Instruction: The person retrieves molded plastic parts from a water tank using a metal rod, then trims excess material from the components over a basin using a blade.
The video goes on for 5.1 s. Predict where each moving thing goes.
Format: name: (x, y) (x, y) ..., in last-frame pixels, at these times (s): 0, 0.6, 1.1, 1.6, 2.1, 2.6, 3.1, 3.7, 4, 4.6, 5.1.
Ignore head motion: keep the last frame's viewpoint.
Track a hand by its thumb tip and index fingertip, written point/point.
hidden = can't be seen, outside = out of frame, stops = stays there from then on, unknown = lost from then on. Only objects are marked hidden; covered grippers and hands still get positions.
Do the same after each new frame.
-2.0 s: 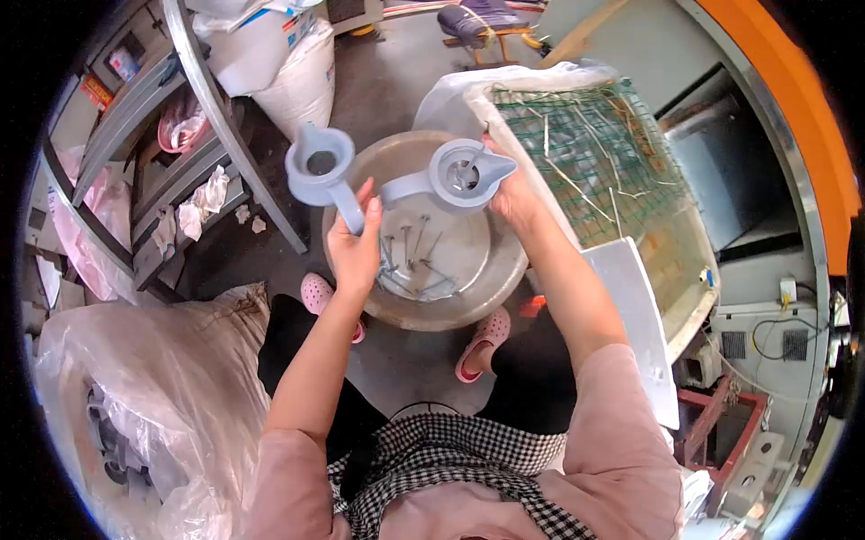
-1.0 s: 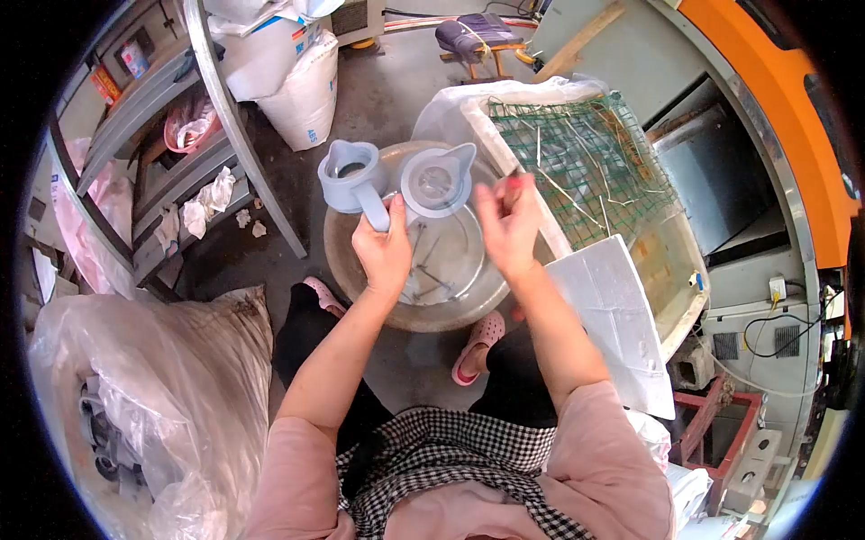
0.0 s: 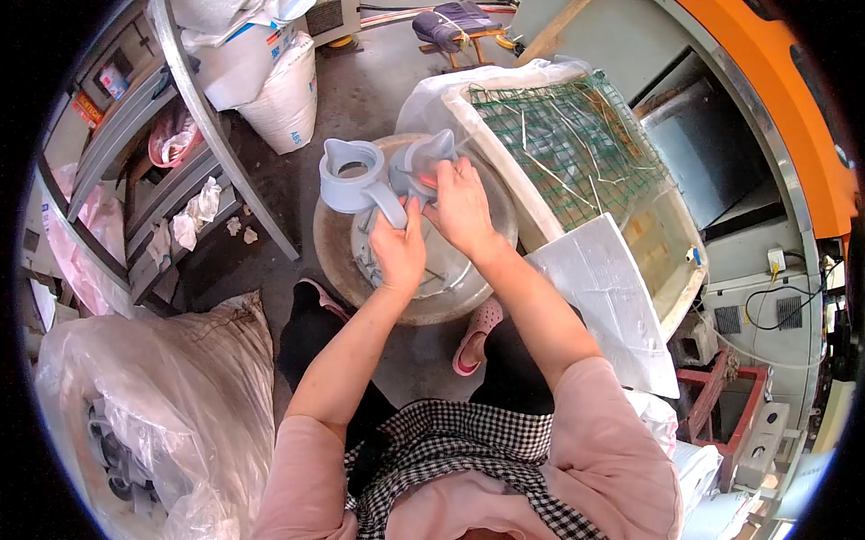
grey-blue plastic jug top with handle: (354, 180) (367, 183) (373, 174) (368, 153) (341, 167) hidden hidden hidden hidden hidden hidden
grey-blue plastic jug top with handle: (420, 165) (429, 168) (440, 167) (449, 160) (448, 166) (427, 162) (397, 194) (422, 180) (467, 145) (466, 174) (731, 236)
red trimming knife: hidden hidden hidden (492, 148) (470, 233) (456, 232) (445, 257) (423, 247) (372, 251) (221, 191) hidden
left hand: (415, 201)/(408, 202) (426, 204)/(415, 205) (425, 199)/(419, 201) (413, 195)/(410, 195) (401, 214)/(385, 201) (71, 434)/(86, 464) (356, 308)/(326, 274) (416, 265)/(407, 260) (346, 267)/(345, 269) (236, 188)/(221, 184) (584, 290)/(608, 258)
right hand: (429, 203)/(435, 171) (431, 197)/(437, 179) (446, 201)/(447, 172) (494, 157)/(494, 164) (455, 167)/(451, 156) (446, 167)/(432, 168) (434, 196)/(421, 209) (429, 196)/(417, 191) (475, 159)/(468, 158) (471, 185)/(471, 182) (737, 273)/(744, 253)

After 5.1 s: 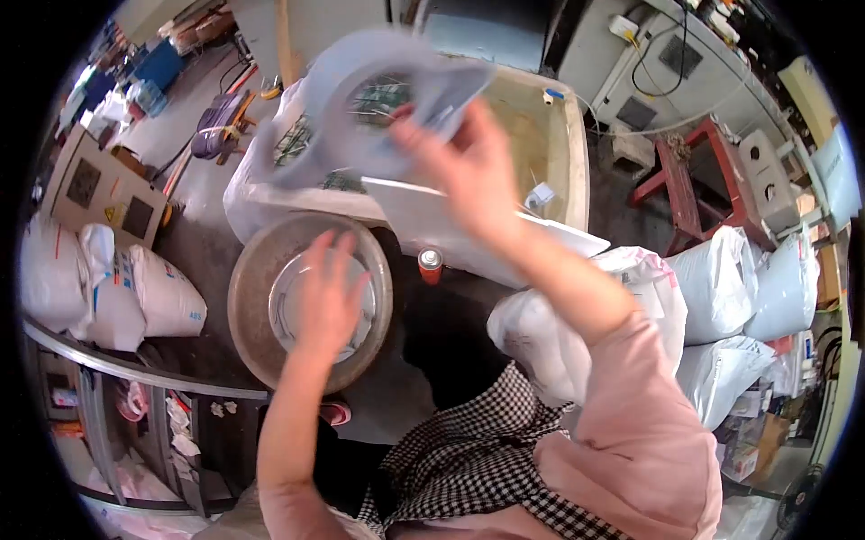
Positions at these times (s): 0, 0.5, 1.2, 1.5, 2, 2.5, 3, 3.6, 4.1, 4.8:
grey-blue plastic jug top with handle: (378, 101) (495, 173) (470, 196) (470, 196) (470, 196) (470, 196) (470, 196) (470, 196) (467, 191) hidden
grey-blue plastic jug top with handle: (539, 197) (539, 197) (539, 197) (539, 197) (539, 197) (507, 172) hidden hidden hidden hidden
long metal rod: hidden (458, 151) (488, 165) (609, 162) (697, 230) (618, 208) (507, 152) (572, 144) (614, 178) (561, 177)
white foam board: (466, 232) (477, 226) (472, 227) (481, 225) (490, 226) (486, 226) (464, 220) (472, 225) (480, 226) (458, 226)
left hand: (361, 277)/(347, 236) (502, 232)/(499, 205) (497, 231)/(494, 211) (501, 226)/(496, 210) (511, 226)/(506, 213) (505, 228)/(500, 213) (495, 221)/(493, 212) (500, 226)/(495, 216) (503, 229)/(496, 218) (487, 232)/(482, 219)
right hand: (396, 132)/(418, 89) (504, 174)/(517, 171) (521, 195)/(524, 187) (629, 177)/(628, 174) (693, 237)/(692, 237) (620, 214)/(619, 214) (521, 159)/(523, 162) (596, 151)/(594, 147) (628, 185)/(624, 180) (579, 182)/(583, 189)

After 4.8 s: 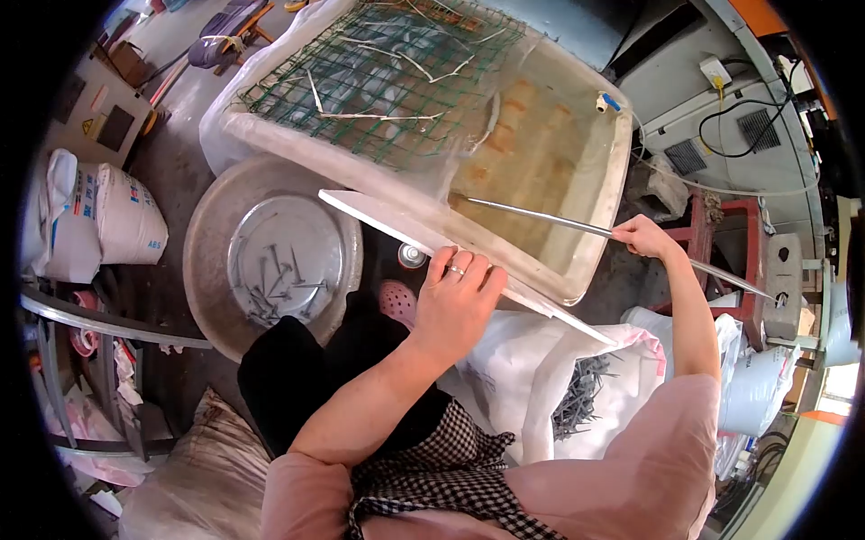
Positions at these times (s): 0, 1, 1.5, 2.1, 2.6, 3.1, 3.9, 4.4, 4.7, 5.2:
grey-blue plastic jug top with handle: hidden hidden hidden hidden (559, 125) (559, 125) (559, 125) (559, 125) (553, 136) (484, 109)
long metal rod: (601, 231) (562, 222) (532, 209) (483, 192) (586, 217) (518, 161) (597, 201) (680, 275) (648, 249) (562, 174)
white foam board: (457, 256) (458, 261) (457, 258) (443, 246) (453, 256) (460, 248) (476, 259) (487, 274) (488, 274) (471, 258)
right hand: (615, 235)/(616, 243) (571, 228)/(569, 228) (543, 218)/(542, 214) (491, 195)/(490, 193) (601, 226)/(599, 220) (536, 175)/(536, 169) (609, 215)/(605, 201) (690, 287)/(689, 275) (657, 263)/(655, 252) (587, 199)/(586, 193)

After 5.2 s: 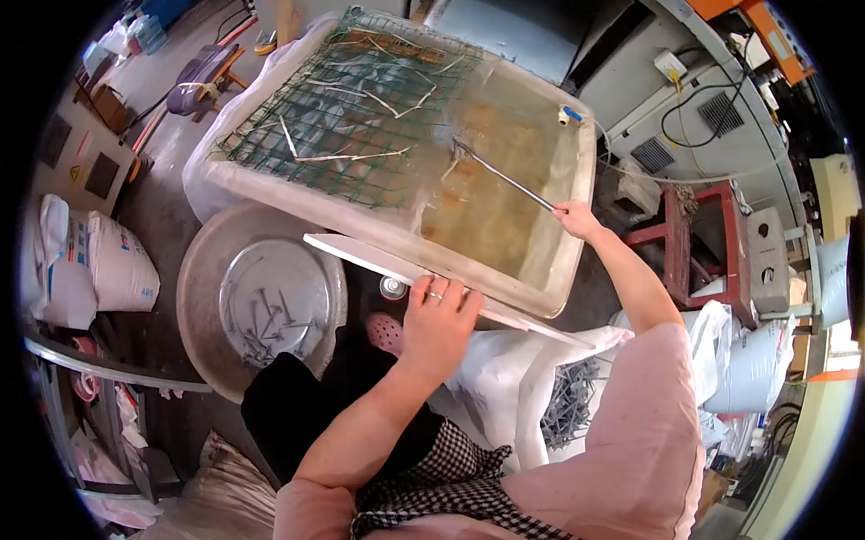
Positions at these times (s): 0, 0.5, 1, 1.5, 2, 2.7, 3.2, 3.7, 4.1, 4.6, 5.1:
long metal rod: (527, 192) (454, 164) (483, 175) (455, 148) (450, 150) (426, 138) (545, 198) (466, 207) (441, 200) (508, 194) (460, 183)
white foam board: (441, 283) (417, 268) (425, 274) (414, 266) (414, 266) (403, 261) (430, 282) (418, 277) (420, 275) (424, 284) (416, 275)
right hand: (554, 213)/(554, 207) (464, 177)/(463, 167) (508, 190)/(507, 188) (460, 154)/(462, 153) (459, 156)/(458, 159) (435, 146)/(438, 147) (581, 211)/(581, 206) (493, 214)/(494, 212) (453, 203)/(452, 199) (569, 228)/(568, 224) (485, 193)/(485, 191)

